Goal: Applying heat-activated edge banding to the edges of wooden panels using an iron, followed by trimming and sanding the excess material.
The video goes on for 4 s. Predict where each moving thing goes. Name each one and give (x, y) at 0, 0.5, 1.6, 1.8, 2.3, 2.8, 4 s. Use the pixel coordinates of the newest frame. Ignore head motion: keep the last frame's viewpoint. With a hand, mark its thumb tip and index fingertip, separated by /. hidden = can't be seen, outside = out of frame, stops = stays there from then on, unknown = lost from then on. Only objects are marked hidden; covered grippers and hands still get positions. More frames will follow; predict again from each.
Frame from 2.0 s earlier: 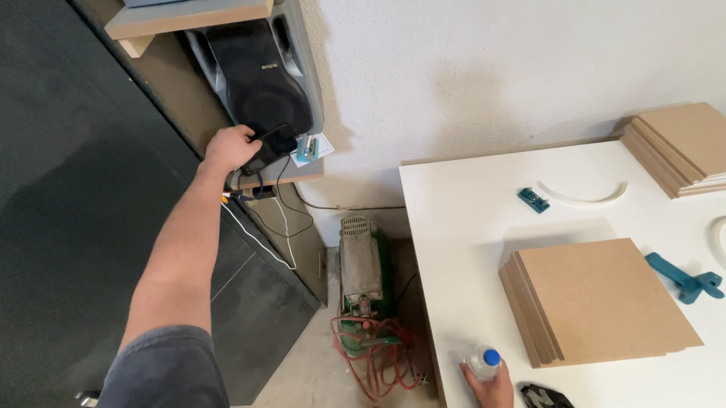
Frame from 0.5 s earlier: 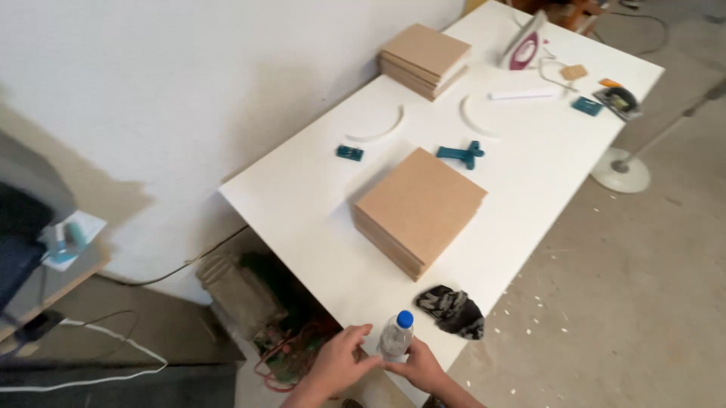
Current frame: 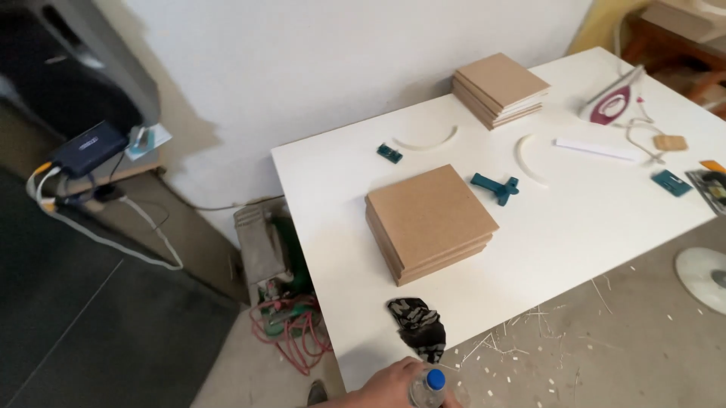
clear water bottle with blue cap: (428, 390) (474, 365) (575, 235) (574, 227) (362, 335) hidden (391, 312)
square brown wooden panel: (431, 215) (431, 215) (431, 215) (431, 215) (431, 215) (431, 215) (454, 220)
left hand: outside/(434, 372) (495, 378)/(476, 352) (584, 235)/(564, 229) (578, 227)/(557, 223) (373, 323)/(366, 335) unknown

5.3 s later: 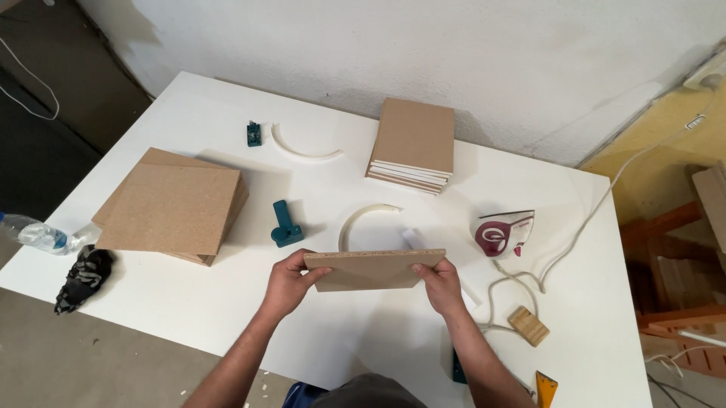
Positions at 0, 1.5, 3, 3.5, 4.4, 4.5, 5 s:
white edge banding strip: (355, 214) (353, 216) (313, 253) (371, 245) (377, 261) stops
left hand: (327, 271)/(323, 261) (329, 289)/(330, 278) (319, 243)/(338, 243) (315, 244)/(330, 239) (319, 263)/(322, 259) (319, 265)/(319, 263) (318, 266)/(318, 264)
right hand: (416, 266)/(416, 255) (400, 205)/(398, 207) (376, 253)/(367, 242) (433, 242)/(429, 235) (430, 256)/(428, 254) stops

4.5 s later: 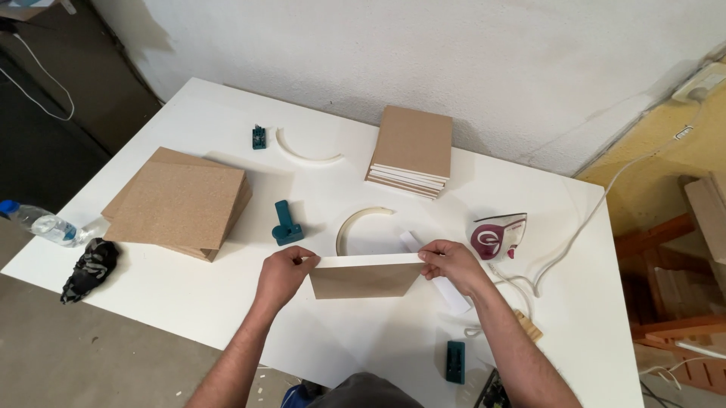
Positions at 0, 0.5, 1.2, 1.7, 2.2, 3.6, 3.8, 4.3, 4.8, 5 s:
square brown wooden panel: (364, 280) (363, 281) (362, 281) (361, 279) (365, 263) (369, 285) stops
folded white paper strip: (444, 286) (444, 286) (444, 286) (444, 286) (422, 276) (381, 238) (384, 244) (386, 243) (379, 253) (378, 250)
left hand: (313, 260)/(312, 258) (312, 261)/(312, 259) (311, 266)/(309, 266) (357, 228)/(357, 226) (409, 254)/(429, 250) (341, 249)/(358, 228) (341, 263)/(365, 234) (331, 269)/(354, 238) (356, 268)/(365, 255) (353, 268)/(364, 260)

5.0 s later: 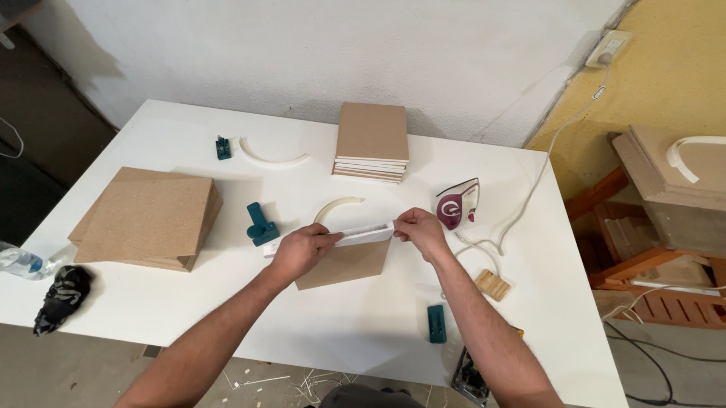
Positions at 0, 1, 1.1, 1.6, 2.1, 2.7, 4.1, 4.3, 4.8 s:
folded white paper strip: (354, 236) (341, 241) (340, 240) (341, 240) (361, 236) (364, 231) (343, 241) (343, 240) (320, 243)
purple and white clothes iron: (456, 206) (456, 206) (456, 206) (456, 206) (456, 206) (453, 195) (406, 227) (407, 227) (390, 230)
left hand: (330, 247)/(339, 239) (288, 256)/(295, 246) (288, 257)/(293, 246) (295, 255)/(297, 248) (338, 247)/(343, 242) (340, 245)/(343, 240) (340, 250)/(341, 246) (340, 250)/(341, 247) (303, 258)/(308, 252)
right hand: (394, 226)/(398, 223) (391, 238)/(387, 230) (392, 239)/(387, 228) (391, 239)/(388, 231) (394, 237)/(392, 228) (452, 211)/(459, 209) (386, 220)/(410, 209) (389, 222)/(413, 212) (372, 227)/(397, 215)

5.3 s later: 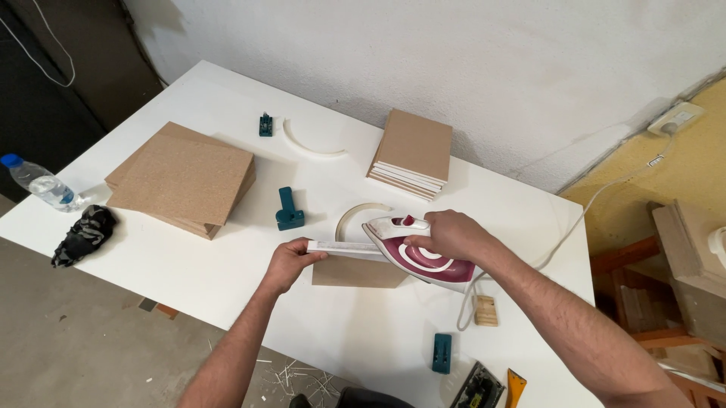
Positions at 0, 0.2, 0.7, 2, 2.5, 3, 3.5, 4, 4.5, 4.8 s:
square brown wooden panel: (357, 271) (355, 272) (347, 275) (343, 279) (357, 273) (364, 273) (361, 273) (347, 276) stops
folded white paper strip: (349, 249) (341, 248) (320, 245) hidden (338, 249) (361, 252) (349, 250) (317, 246) (326, 247) (332, 248)
purple and white clothes iron: (421, 250) (406, 249) (364, 249) (345, 251) (403, 250) (457, 257) (433, 255) (367, 252) (340, 252) (340, 253)
right hand: (406, 242)/(431, 237) (391, 241)/(417, 235) (349, 240)/(377, 226) (326, 241)/(354, 228) (386, 243)/(412, 230) (440, 248)/(462, 241) (414, 246)/(437, 237) (348, 245)/(375, 230) (319, 245)/(347, 231) (320, 246)/(348, 232)

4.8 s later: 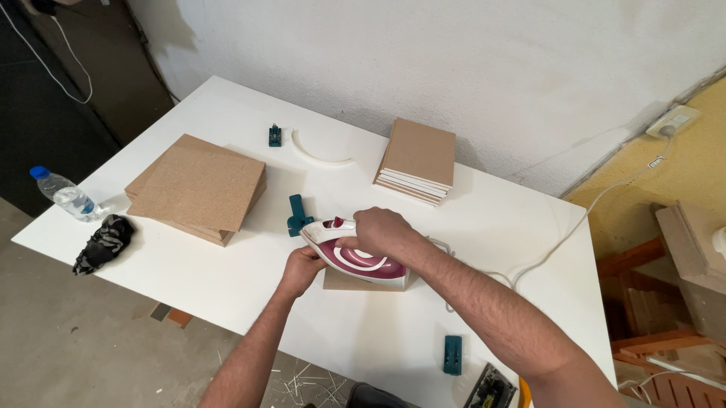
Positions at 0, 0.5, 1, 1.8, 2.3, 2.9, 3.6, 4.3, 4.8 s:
square brown wooden panel: (358, 281) (369, 275) (376, 275) (365, 275) (356, 280) (352, 282) (369, 273) (381, 271) (383, 269)
folded white paper strip: (344, 250) (353, 251) (376, 252) (345, 250) (327, 250) (342, 250) (363, 250) (380, 250) (379, 251)
purple and white clothes iron: (356, 249) (425, 251) (481, 256) (408, 252) (365, 251) (347, 251) (436, 250) (554, 186) (508, 226)
right hand: (336, 244)/(361, 231) (402, 244)/(425, 231) (462, 247)/(482, 242) (389, 245)/(412, 231) (348, 243)/(373, 228) (329, 242)/(356, 230) (419, 245)/(442, 234) (542, 207)/(552, 211) (498, 238)/(506, 246)

